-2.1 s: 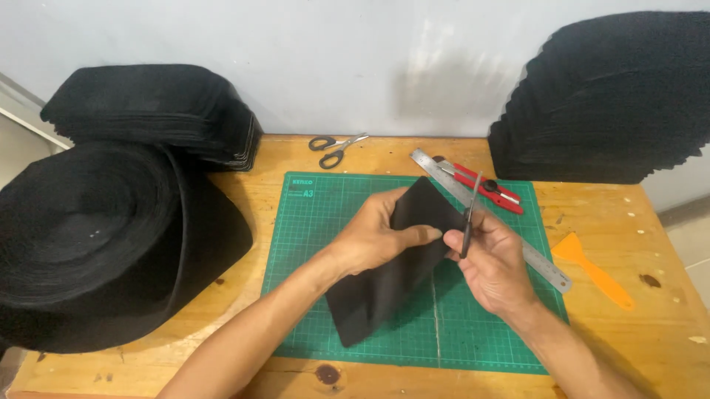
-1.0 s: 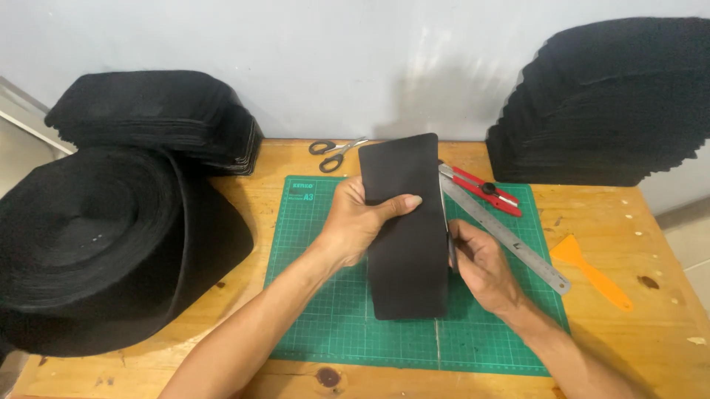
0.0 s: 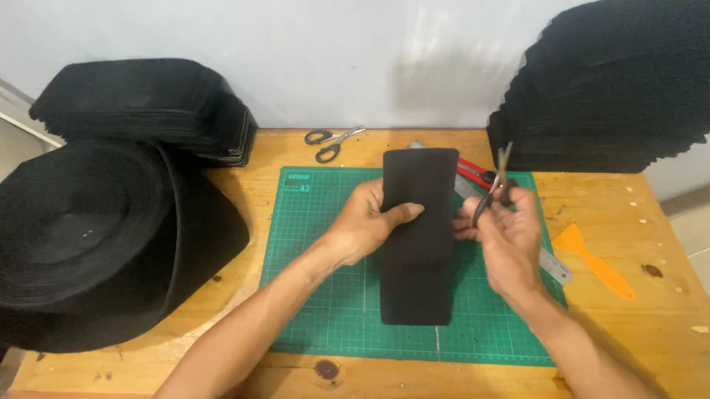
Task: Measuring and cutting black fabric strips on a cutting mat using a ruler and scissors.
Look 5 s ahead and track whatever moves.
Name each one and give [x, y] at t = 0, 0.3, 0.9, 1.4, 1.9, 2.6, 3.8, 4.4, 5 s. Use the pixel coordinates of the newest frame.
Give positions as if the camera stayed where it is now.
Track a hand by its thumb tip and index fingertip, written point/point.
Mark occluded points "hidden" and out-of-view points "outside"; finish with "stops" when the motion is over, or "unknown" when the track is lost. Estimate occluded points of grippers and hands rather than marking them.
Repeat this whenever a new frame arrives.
black rectangular fabric piece: [418, 238] [392, 224] [379, 214] [391, 231] [389, 262] [342, 247] [346, 252] stops
black-handled scissors: [498, 186] [506, 173] [484, 237] [499, 192] [449, 212] [432, 241] stops
left hand: [425, 206]/[428, 196] [396, 191]/[399, 168] [383, 182]/[383, 162] [399, 217]/[397, 211] [433, 248]/[426, 230] [392, 211]/[385, 193] [397, 211]/[389, 196] stops
right hand: [470, 200]/[493, 192] [490, 193]/[505, 190] [493, 266]/[505, 245] [485, 212]/[497, 197] [436, 234]/[462, 214] [425, 261]/[427, 268] [423, 264]/[423, 272] [422, 263]/[432, 277] [420, 263]/[431, 277]

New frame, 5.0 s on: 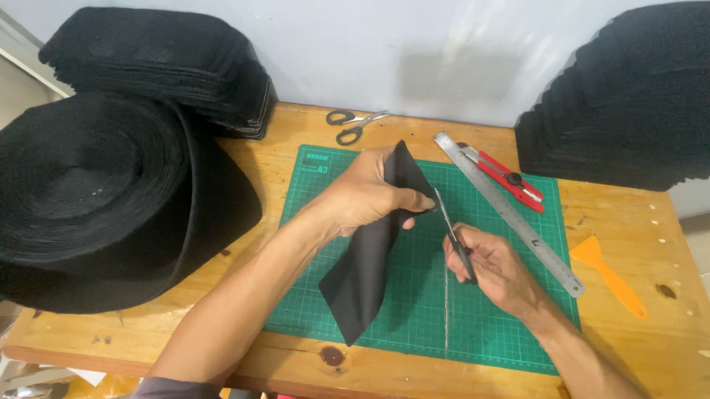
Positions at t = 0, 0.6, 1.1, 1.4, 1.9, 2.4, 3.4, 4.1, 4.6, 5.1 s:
black rectangular fabric piece: [373, 242] [372, 242] [372, 243] [374, 242] [375, 243] [374, 243] [371, 242] [372, 241] [373, 240] [388, 240]
left hand: [431, 207]/[422, 190] [431, 207]/[423, 192] [432, 206]/[424, 190] [433, 205]/[426, 189] [434, 206]/[426, 191] [434, 209]/[425, 194] [431, 208]/[423, 193] [429, 203]/[423, 189] [429, 202]/[422, 188] [437, 191]/[425, 179]

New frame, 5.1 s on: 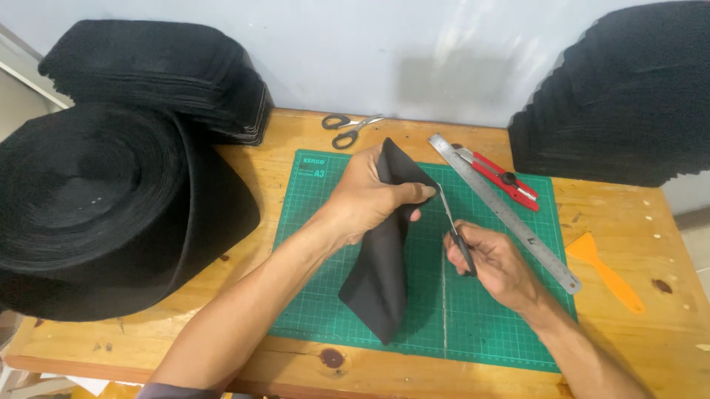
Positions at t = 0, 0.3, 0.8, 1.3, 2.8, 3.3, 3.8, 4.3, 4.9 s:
left hand: [430, 192]/[418, 181] [431, 192]/[419, 181] [432, 194]/[420, 181] [430, 192]/[420, 182] [429, 186]/[415, 170] [427, 187]/[415, 170] [430, 190]/[417, 174] [429, 196]/[415, 178] [429, 201]/[423, 204]

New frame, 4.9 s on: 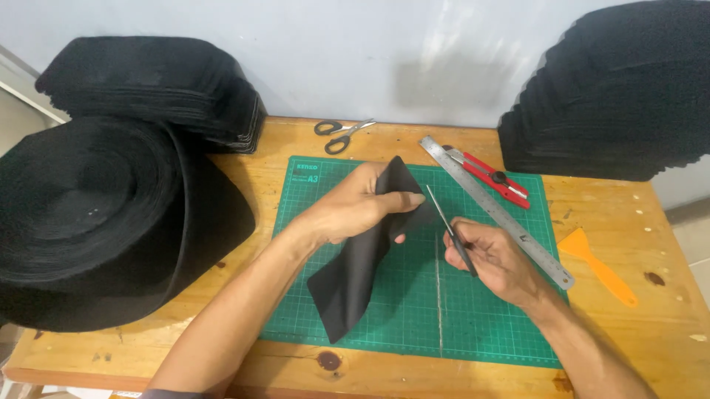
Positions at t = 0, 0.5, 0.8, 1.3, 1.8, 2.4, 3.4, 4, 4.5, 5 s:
black rectangular fabric piece: [364, 250] [363, 253] [364, 254] [382, 276] [425, 212] [436, 182] [424, 191] [404, 207] [389, 223] [402, 214]
black-handled scissors: [450, 231] [443, 235] [444, 231] [466, 212] [541, 175] [550, 173] [513, 180] [500, 211] [494, 221] [513, 222]
left hand: [419, 203]/[413, 207] [428, 211]/[420, 217] [426, 211]/[419, 215] [443, 235]/[438, 229] [371, 209]/[374, 193] [337, 161]/[347, 132] [343, 162]/[358, 144] [346, 194]/[337, 148] [343, 192]/[330, 157] [350, 187]/[354, 162]
right hand: [441, 251]/[457, 268] [431, 258]/[453, 271] [435, 250]/[451, 267] [453, 234]/[468, 207] [508, 198]/[540, 177] [518, 195]/[546, 175] [496, 203]/[523, 185] [487, 228]/[503, 208] [495, 243]/[492, 242] [449, 242]/[462, 234]

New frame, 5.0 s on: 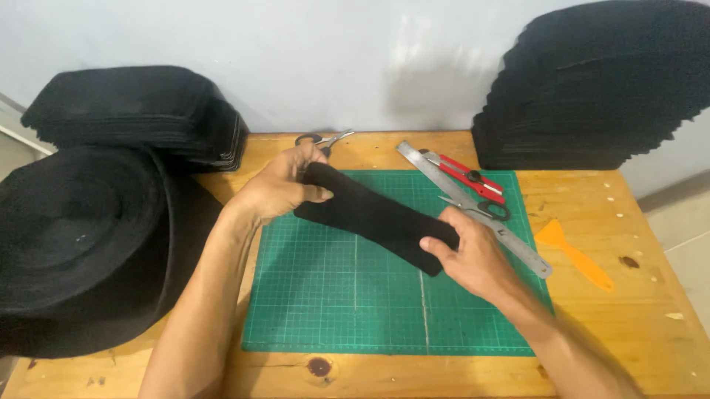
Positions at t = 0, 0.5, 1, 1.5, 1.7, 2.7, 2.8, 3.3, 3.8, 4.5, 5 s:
black rectangular fabric piece: [377, 217] [534, 138] [651, 38] [650, 27] [662, 18] hidden hidden hidden hidden hidden hidden
large roll of black fabric: [87, 246] [87, 246] [87, 246] [87, 246] [87, 246] [87, 246] [87, 246] [0, 291] [12, 277] [60, 254] [68, 255]
left hand: [325, 196]/[328, 172] [429, 124]/[416, 106] [602, 66]/[572, 12] [604, 63]/[590, 13] [605, 45]/[598, 1] [395, 159]/[372, 144] [365, 177]/[342, 171] [214, 261]/[165, 254] [261, 287]/[269, 240] [318, 310]/[338, 296] [275, 363]/[268, 284]
right hand: [425, 241]/[436, 232] [634, 129]/[652, 126] outside outside outside unknown

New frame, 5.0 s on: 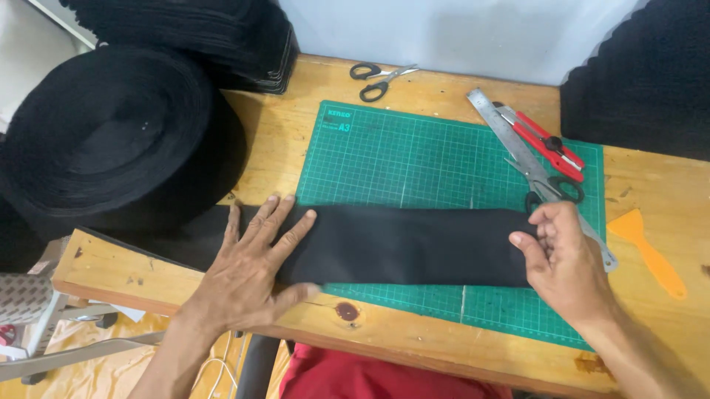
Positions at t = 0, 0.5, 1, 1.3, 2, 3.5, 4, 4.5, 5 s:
large roll of black fabric: [117, 139] [123, 134] [145, 133] [151, 142] [127, 173] [138, 133] [130, 132] [157, 140] [190, 160]
left hand: [307, 289]/[309, 212] [298, 210]/[297, 198] [369, 257]/[378, 215] [403, 300]/[410, 233] [335, 196]/[317, 171] [212, 122]/[217, 96] [379, 283]/[369, 252] [337, 273]/[358, 241] [365, 280]/[373, 249]
right hand: [517, 236]/[536, 224] [537, 255]/[533, 240] [558, 264]/[533, 254] [570, 268]/[544, 257] [563, 258]/[550, 257] [580, 276]/[560, 252] [583, 271]/[562, 254] [574, 268]/[568, 261] [571, 265]/[576, 260]

